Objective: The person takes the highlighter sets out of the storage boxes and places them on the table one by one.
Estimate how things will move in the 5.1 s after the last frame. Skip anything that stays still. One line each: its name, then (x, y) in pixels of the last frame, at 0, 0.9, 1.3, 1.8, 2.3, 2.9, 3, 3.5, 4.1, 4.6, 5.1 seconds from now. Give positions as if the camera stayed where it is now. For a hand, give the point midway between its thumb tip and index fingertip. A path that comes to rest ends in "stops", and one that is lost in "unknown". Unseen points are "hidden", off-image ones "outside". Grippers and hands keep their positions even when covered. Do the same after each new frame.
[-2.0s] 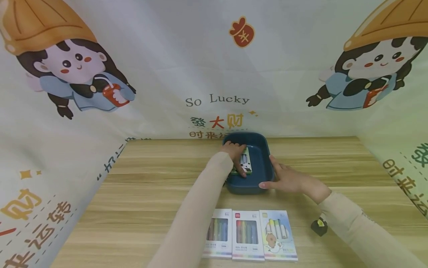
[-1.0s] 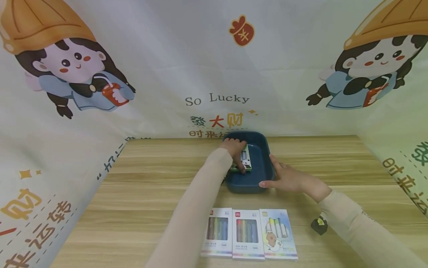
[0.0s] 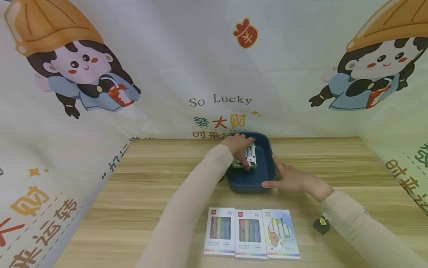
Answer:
green panda highlighter box: (245, 155) (242, 153) (241, 154) (241, 154) (238, 157) (236, 159) (234, 160) (231, 161) (226, 162) (221, 164) (215, 168)
left hand: (245, 152) (242, 150) (242, 150) (242, 150) (240, 153) (238, 156) (237, 156) (233, 157) (228, 158) (224, 159) (219, 163)

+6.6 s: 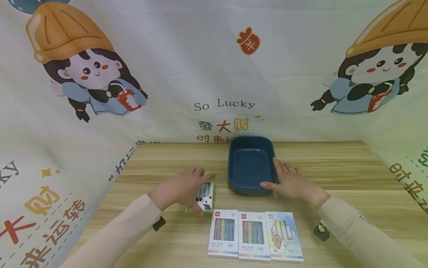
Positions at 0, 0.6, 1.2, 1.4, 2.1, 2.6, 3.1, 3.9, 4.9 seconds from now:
green panda highlighter box: (200, 194) (196, 205) (196, 209) (195, 213) (197, 222) (196, 227) (196, 230) stops
left hand: (205, 189) (202, 197) (201, 204) (202, 208) (202, 216) (202, 221) (202, 224) stops

